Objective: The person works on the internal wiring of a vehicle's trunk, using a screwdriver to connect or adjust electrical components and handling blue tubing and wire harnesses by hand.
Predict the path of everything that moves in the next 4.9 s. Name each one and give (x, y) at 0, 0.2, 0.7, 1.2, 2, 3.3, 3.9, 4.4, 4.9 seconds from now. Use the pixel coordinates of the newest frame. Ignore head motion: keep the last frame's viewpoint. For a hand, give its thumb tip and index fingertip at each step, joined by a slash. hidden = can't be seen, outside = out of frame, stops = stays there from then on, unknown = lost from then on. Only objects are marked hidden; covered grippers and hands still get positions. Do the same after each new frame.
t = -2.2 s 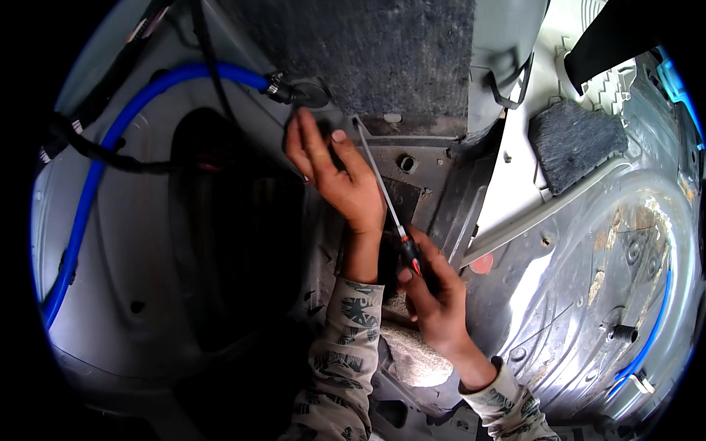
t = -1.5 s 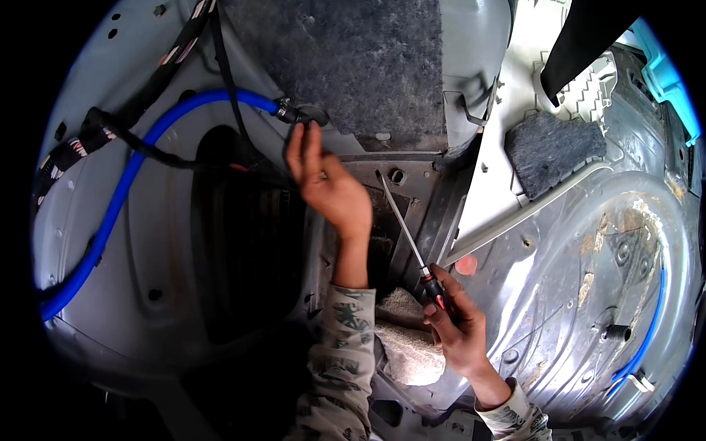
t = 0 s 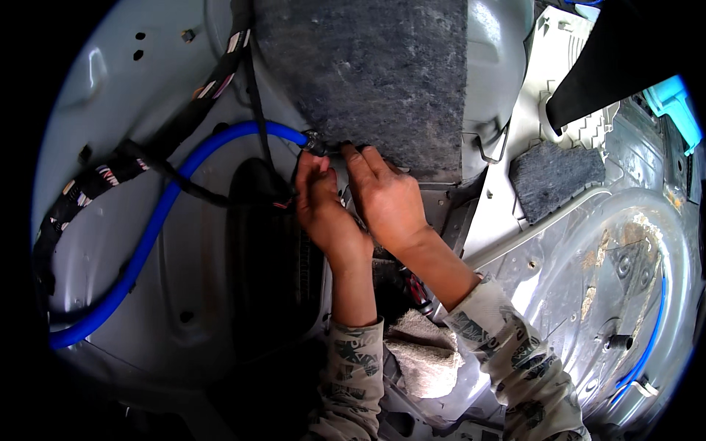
red and black screwdriver: (408, 278) (408, 278) (408, 278) (408, 278) (408, 278) (408, 278) (399, 272) (411, 326) (416, 327)
beige rag: (422, 355) (422, 355) (422, 355) (422, 355) (422, 355) (422, 355) (422, 355) (422, 355) (417, 369)
blue hose with black elbow fitting: (185, 171) (181, 168) (183, 169) (182, 164) (182, 164) (168, 193) stops
left hand: (315, 175)/(310, 151) (315, 176)/(310, 152) (319, 177)/(312, 150) (336, 175)/(323, 153) (338, 176)/(334, 152) (338, 189)/(323, 164) (424, 301)/(413, 284) (433, 336)/(423, 338) (430, 325)/(412, 327)
right hand: (358, 181)/(350, 148) (358, 178)/(349, 147) (367, 191)/(359, 154) (362, 193)/(357, 150) (361, 192)/(359, 149) (390, 223)/(381, 176) (466, 398)/(468, 387) (464, 293)/(475, 269) (500, 425)/(499, 423)

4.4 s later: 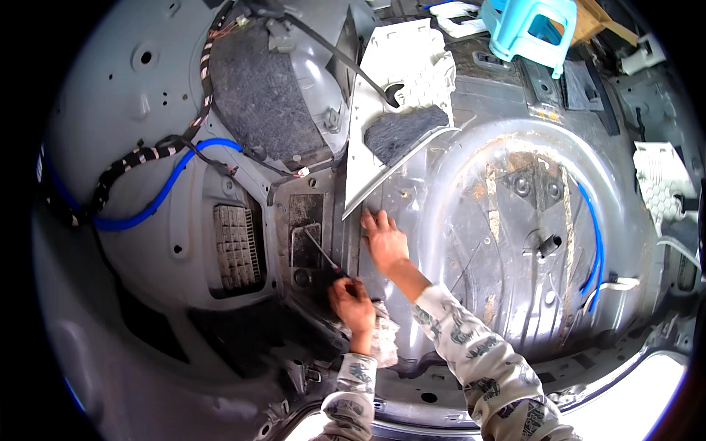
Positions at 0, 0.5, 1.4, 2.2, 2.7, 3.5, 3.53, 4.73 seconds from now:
red and black screwdriver: (332, 263) (341, 270) (451, 414) (630, 399) (644, 309) (637, 293) (638, 293) (640, 298)
beige rag: (381, 334) (371, 331) (434, 395) (591, 404) (635, 283) (641, 295) stops
left hand: (360, 278)/(353, 282) (356, 273)/(344, 280) (429, 386)/(405, 360) (616, 376)/(613, 370) (626, 311)/(621, 303) (620, 318)/(617, 301) stops
right hand: (370, 237)/(370, 215) (452, 342)/(453, 342) outside/(514, 440) (597, 423)/(604, 400) (636, 299)/(636, 296) (690, 225)/(690, 225) stops

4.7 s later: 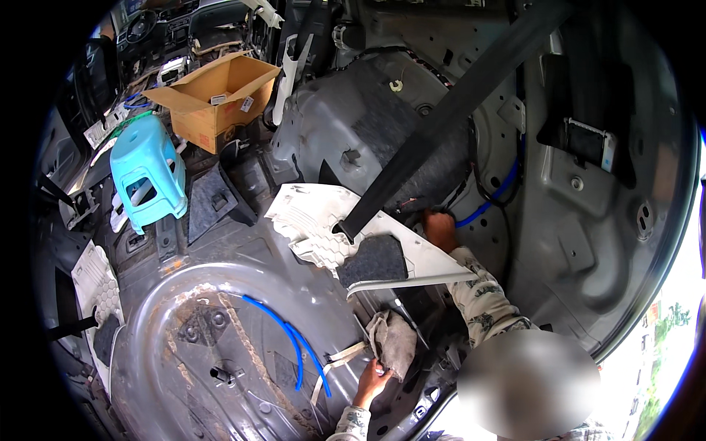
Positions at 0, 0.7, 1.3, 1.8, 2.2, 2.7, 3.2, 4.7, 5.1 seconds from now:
red and black screwdriver: (375, 355) (365, 352) (364, 345) stops
blue hose with black elbow fitting: (500, 191) (493, 190) (492, 196) (496, 191) (501, 190) (491, 188) (488, 191) (512, 199) (520, 173)
left hand: (390, 371)/(373, 359) (382, 374)/(368, 363) (378, 373)/(368, 364) (376, 384)/(368, 374) (374, 379)/(368, 367) (364, 379)/(360, 367) (354, 378)/(351, 367) (420, 298)/(416, 287) (434, 254)/(427, 241)
right hand: (421, 217)/(423, 217) (419, 217)/(421, 211) (419, 218)/(422, 219) (418, 214)/(422, 218) (419, 218)/(421, 220) (415, 213)/(420, 217) (407, 219)/(412, 221) (429, 229)/(433, 222) (423, 231)/(426, 225)

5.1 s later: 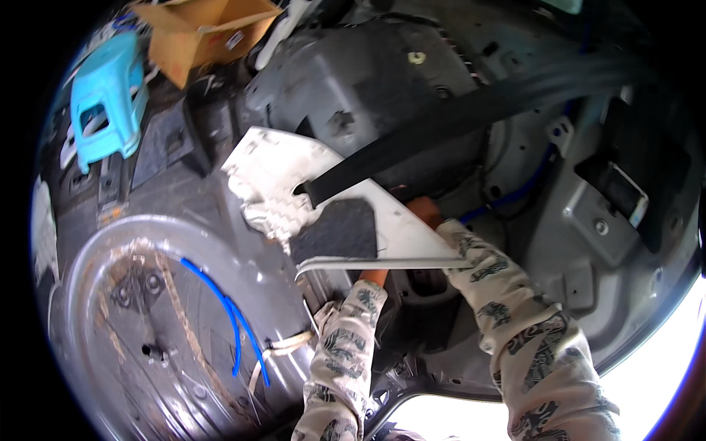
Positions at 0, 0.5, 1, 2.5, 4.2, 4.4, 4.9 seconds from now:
white trim panel with dark felt pad: (325, 206) (325, 206) (325, 206) (325, 206) (325, 206) (325, 206) (319, 235)
blue hose with black elbow fitting: (523, 192) (537, 196) (520, 178) (538, 259) stops
left hand: (401, 248)/(396, 232) (430, 241)/(424, 226) (397, 258)/(394, 249) (412, 276)/(421, 290) (407, 406)/(404, 395) (356, 366)/(348, 349) (352, 279)/(354, 265)
right hand: (396, 221)/(399, 215) (422, 227)/(418, 218) (413, 230)/(403, 222) (428, 272)/(416, 270) (388, 232)/(390, 225) (378, 245)/(381, 236) (379, 254)/(384, 240)

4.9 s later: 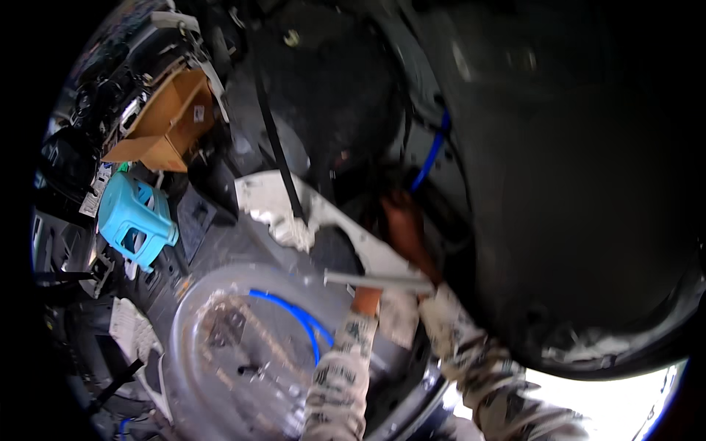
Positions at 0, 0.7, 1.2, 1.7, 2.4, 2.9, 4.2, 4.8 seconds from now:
white trim panel with dark felt pad: (322, 234) (291, 231) (280, 241) (290, 218) stops
blue hose with black elbow fitting: (435, 149) (435, 149) (402, 145) (412, 133) (414, 135) (426, 142) (447, 153) (447, 150)
left hand: (387, 253)/(384, 239) (333, 227)/(316, 210) (340, 192)/(344, 186) (374, 178)/(377, 185) (369, 181)/(375, 196) (374, 193)/(374, 179) (393, 186)/(380, 161) (394, 186)/(381, 158)
right hand: (388, 224)/(386, 210) (412, 203)/(419, 199) (393, 173)/(393, 175) (386, 185)/(384, 183) (379, 193)/(380, 187) (388, 165)/(395, 158) (387, 158)/(392, 151) (388, 154)/(389, 157)

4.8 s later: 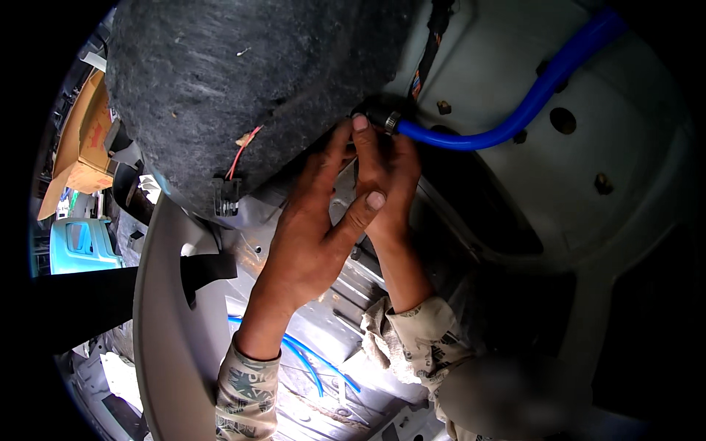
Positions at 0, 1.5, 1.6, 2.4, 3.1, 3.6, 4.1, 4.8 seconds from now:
blue hose with black elbow fitting: (523, 114) (533, 84) (532, 87) (533, 102) (536, 93) (525, 101) (537, 85) (507, 94)
left hand: (382, 194)/(345, 128) (375, 179)/(348, 127) (375, 180)/(348, 130) (387, 179)/(355, 121) (389, 184)/(352, 125) (374, 184)/(346, 129) unknown
right hand: (360, 117)/(363, 121) (361, 122)/(361, 129) (361, 122)/(361, 129) (363, 116)/(372, 118) (360, 115)/(360, 126) (354, 129)/(362, 135) (345, 125)/(349, 137) (350, 130)/(352, 133)

